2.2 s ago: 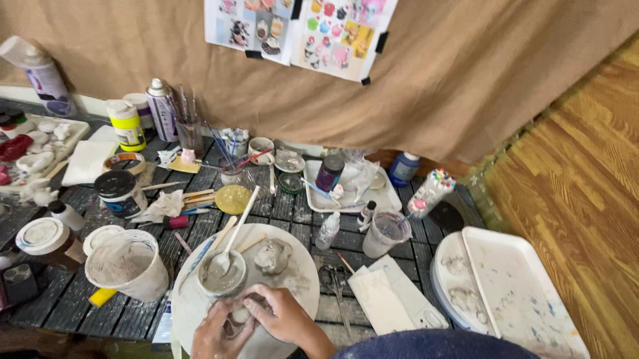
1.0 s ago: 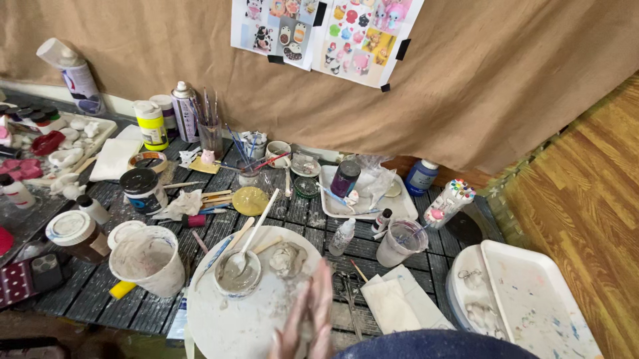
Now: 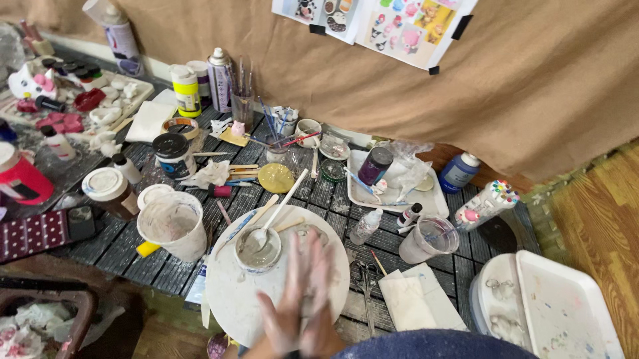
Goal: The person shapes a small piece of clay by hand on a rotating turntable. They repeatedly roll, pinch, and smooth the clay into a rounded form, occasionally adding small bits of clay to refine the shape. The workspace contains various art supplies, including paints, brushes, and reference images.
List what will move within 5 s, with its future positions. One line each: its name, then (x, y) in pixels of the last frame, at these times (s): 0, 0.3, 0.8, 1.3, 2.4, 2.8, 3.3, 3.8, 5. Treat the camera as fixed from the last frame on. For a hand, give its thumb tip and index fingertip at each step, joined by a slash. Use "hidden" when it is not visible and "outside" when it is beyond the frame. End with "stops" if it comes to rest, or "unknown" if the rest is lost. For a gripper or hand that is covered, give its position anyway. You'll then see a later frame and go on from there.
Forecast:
small gray clay ball: (307, 304) (316, 301) (303, 293) (309, 284) (302, 286) (304, 290) stops
left hand: (259, 296)/(295, 243) (245, 281)/(295, 247) (286, 268)/(314, 261) (301, 291)/(304, 267) (305, 300)/(303, 274) (297, 295)/(303, 270) (304, 305)/(305, 281) (307, 304)/(305, 282) (306, 307)/(303, 286)
right hand: (309, 318)/(325, 258) (290, 303)/(322, 254) (335, 281)/(348, 255) (303, 293)/(314, 272) (307, 309)/(322, 279) (302, 300)/(313, 282) (311, 296)/(314, 281) (310, 297)/(315, 281) (322, 290)/(313, 283)

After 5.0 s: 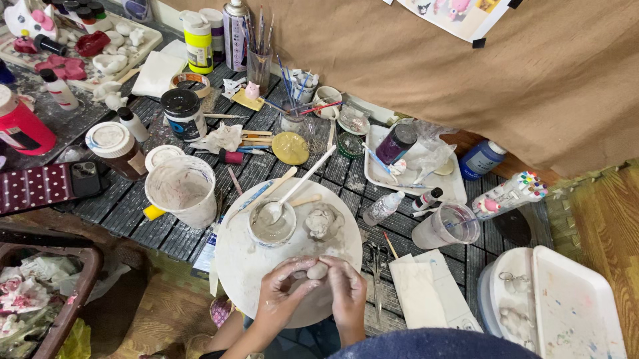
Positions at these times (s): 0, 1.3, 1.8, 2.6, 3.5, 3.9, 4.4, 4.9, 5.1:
small gray clay ball: (316, 270) (298, 267) (302, 277) (310, 291) (344, 292) (340, 298) (337, 296) (324, 317) (353, 313)
left hand: (315, 285)/(314, 263) (307, 280)/(291, 257) (312, 287)/(302, 270) (288, 261)/(311, 244) (332, 270)/(346, 232) (325, 290)/(345, 237) (294, 248)/(332, 227) (332, 315)/(354, 246) (362, 319)/(374, 246)
right hand: (332, 268)/(323, 260) (322, 274)/(320, 251) (307, 289)/(310, 267) (317, 271)/(330, 237) (367, 285)/(380, 232) (359, 287)/(379, 235) (354, 290)/(373, 233) (339, 294)/(360, 238) (364, 283)/(380, 233)

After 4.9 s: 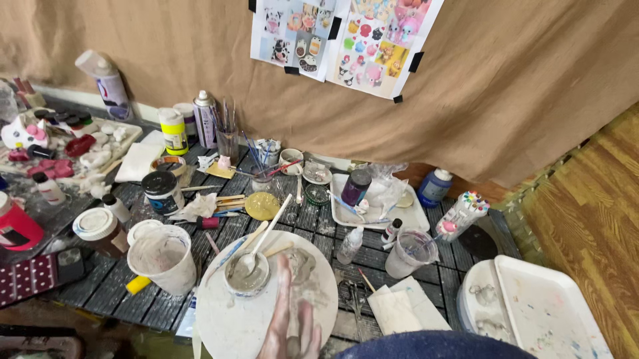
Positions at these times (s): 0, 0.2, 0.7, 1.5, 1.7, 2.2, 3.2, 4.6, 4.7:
small gray clay ball: (294, 345) (320, 338) (323, 327) (301, 295) (290, 300) (285, 305) (281, 302) (272, 317) (274, 314)
large gray clay lump: (299, 265) (299, 265) (299, 265) (299, 265) (299, 265) (299, 265) (299, 265) (291, 265) (286, 268)
left hand: (295, 336)/(313, 275) (324, 337)/(332, 274) (330, 345)/(328, 301) (273, 307)/(271, 280) (283, 312)/(282, 288) (280, 311)/(281, 296) (276, 310)/(280, 286) (269, 310)/(285, 305) (275, 313)/(280, 297)
right hand: (306, 322)/(321, 269) (328, 309)/(339, 262) (361, 304)/(391, 273) (299, 300)/(304, 279) (295, 308)/(294, 288) (285, 319)/(291, 295) (294, 309)/(296, 298) (304, 267)/(306, 257) (301, 271)/(295, 257)

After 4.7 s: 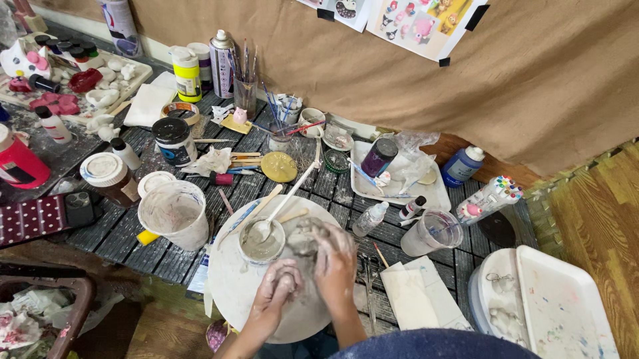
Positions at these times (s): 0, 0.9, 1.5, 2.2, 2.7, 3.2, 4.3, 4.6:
small gray clay ball: (288, 282) (290, 284) (310, 284) (304, 278) (306, 281) (310, 280) (295, 283) (298, 279)
long white plastic spoon: (286, 199) (286, 199) (286, 199) (286, 199) (286, 199) (286, 199) (282, 207) (284, 212)
left hand: (289, 281)/(294, 266) (284, 278)/(286, 250) (303, 297)/(302, 278) (291, 283)/(297, 267) (293, 286)/(292, 281) (300, 293)/(301, 277) (293, 289)/(297, 273) (292, 282)/(301, 268)
right hand: (320, 243)/(315, 228) (291, 299)/(298, 274) (310, 290)/(313, 278) (306, 286)/(310, 267) (315, 283)/(318, 270) (311, 285)/(318, 264) (292, 203)/(286, 198) (295, 214)/(286, 213)

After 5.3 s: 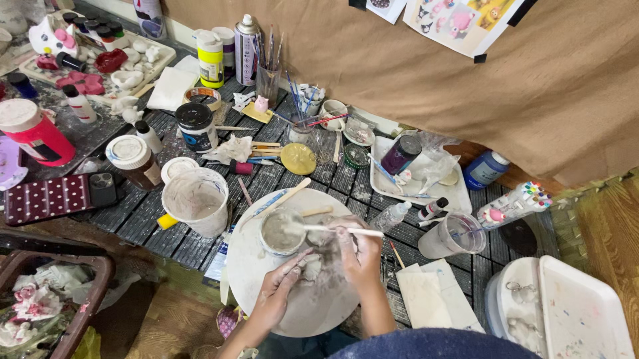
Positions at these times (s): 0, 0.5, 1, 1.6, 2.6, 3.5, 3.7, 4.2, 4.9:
small gray clay ball: (310, 266) (310, 268) (309, 269) (308, 267) (311, 277) (329, 275) (324, 277) (321, 280) (335, 278)
long white plastic spoon: (332, 229) (367, 245) (367, 275) (376, 260) (323, 228) stops
left hand: (296, 273)/(309, 255) (297, 272)/(310, 257) (314, 287)/(309, 246) (312, 286)/(311, 258) (312, 282)/(317, 268) (321, 289)/(320, 273) (326, 293)/(322, 268) (322, 288)/(312, 274) (329, 290)/(325, 277)
right hand: (335, 228)/(326, 228) (389, 245)/(376, 244) (394, 276)/(385, 271) (416, 268)/(404, 262) (313, 285)/(317, 264) (335, 276)/(334, 263) (330, 278)/(328, 265) (315, 288)/(320, 267) (337, 278)/(332, 271)

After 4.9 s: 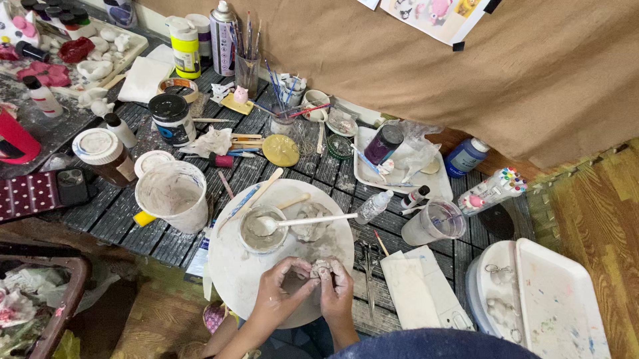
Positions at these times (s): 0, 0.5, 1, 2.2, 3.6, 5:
left hand: (314, 282)/(310, 269) (306, 277)/(304, 265) (307, 278)/(307, 264) (303, 275)/(306, 257) (306, 280)/(307, 257) (315, 287)/(309, 259)

